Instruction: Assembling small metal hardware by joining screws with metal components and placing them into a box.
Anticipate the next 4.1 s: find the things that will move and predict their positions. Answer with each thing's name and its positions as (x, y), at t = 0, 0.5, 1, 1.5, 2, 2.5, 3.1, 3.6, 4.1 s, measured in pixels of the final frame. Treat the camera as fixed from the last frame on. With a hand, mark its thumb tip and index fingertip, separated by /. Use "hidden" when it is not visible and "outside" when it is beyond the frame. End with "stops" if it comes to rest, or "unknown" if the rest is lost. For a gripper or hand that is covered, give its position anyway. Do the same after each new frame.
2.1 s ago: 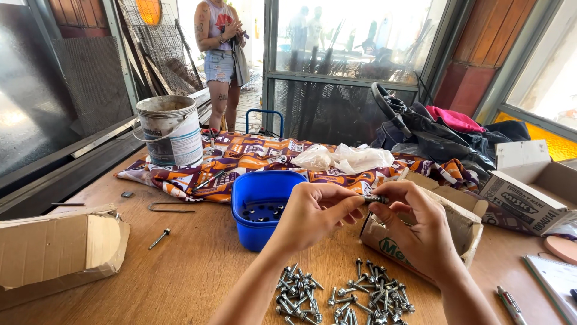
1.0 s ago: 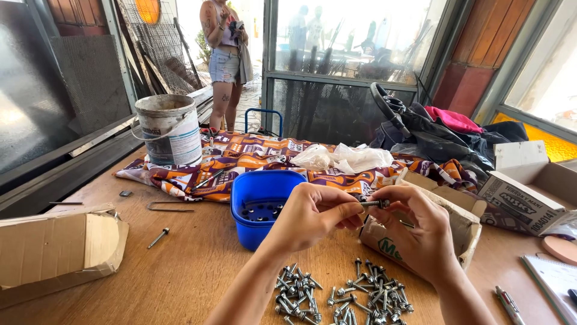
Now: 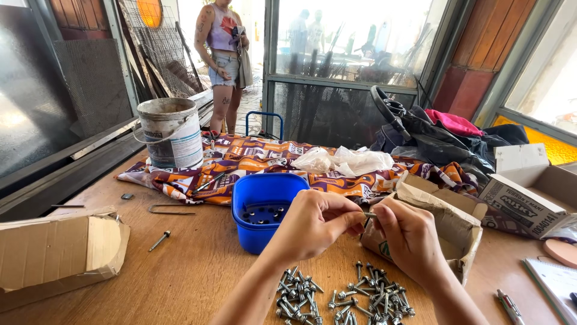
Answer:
metal screw with washer: (371, 215) (367, 212) (370, 208) (370, 207) (362, 207) (366, 209) (363, 206) stops
left hand: (365, 216)/(366, 224) (364, 216)/(366, 220) (360, 212)/(363, 217) (358, 209)/(359, 209) (367, 215)/(370, 201) (368, 218)/(374, 201) (367, 209)/(370, 198) stops
right hand: (382, 207)/(382, 235) (377, 212)/(373, 211) (370, 215)/(368, 204) (387, 196)/(377, 230) (378, 202)/(384, 228) (382, 200)/(384, 230) (385, 198)/(374, 228) (372, 210)/(371, 205) (374, 206)/(366, 209)

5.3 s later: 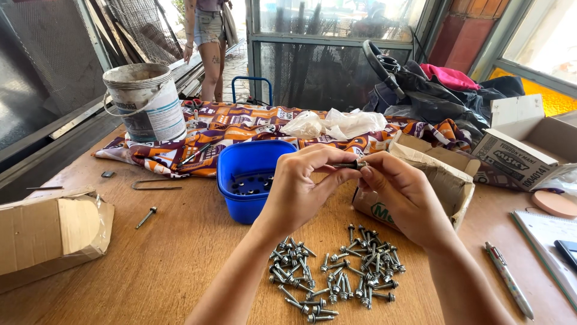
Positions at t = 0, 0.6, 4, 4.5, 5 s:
metal screw with washer: (351, 164) (353, 166) (326, 164) (326, 164) (334, 168)
left hand: (354, 171)/(358, 157) (357, 172)/(360, 158) (340, 166)/(347, 149) (340, 165)/(340, 141) (352, 178)/(346, 153)

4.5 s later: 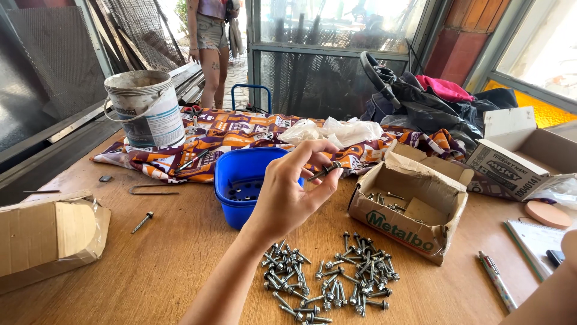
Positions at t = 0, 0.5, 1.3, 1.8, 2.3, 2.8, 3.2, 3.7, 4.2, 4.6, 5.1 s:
metal screw with washer: (324, 172) (331, 176) (357, 194) (355, 189) (360, 189) (347, 183) (356, 179) (353, 179) (349, 175) (352, 180) (355, 180)
left hand: (338, 173)/(337, 150) (349, 185)/(344, 161) (358, 204)/(369, 180) (358, 194)/(365, 182) (358, 191)/(366, 181) (355, 194)/(356, 174) (356, 187)/(363, 171) (353, 185)/(360, 171) (350, 182)/(354, 167) (349, 185)/(357, 172) (351, 186)/(359, 173)

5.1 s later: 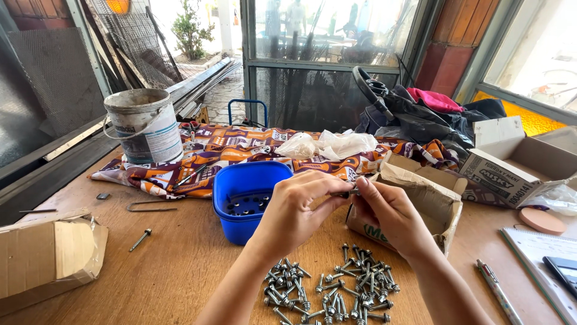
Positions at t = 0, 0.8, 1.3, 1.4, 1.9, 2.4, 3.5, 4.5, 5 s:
left hand: (346, 197)/(353, 185) (345, 191)/(345, 180) (343, 194)/(349, 186) (344, 194)/(352, 189) (344, 192)/(344, 177) (344, 193)/(349, 181) (345, 195)/(350, 184) (345, 190)/(347, 177) (346, 191)/(349, 178)
right hand: (364, 179)/(351, 211) (358, 184)/(347, 199) (365, 175)/(356, 214) (362, 175)/(361, 211) (350, 190)/(349, 176) (363, 180)/(351, 203) (362, 179)/(347, 197) (360, 189)/(350, 186) (362, 180)/(351, 196)

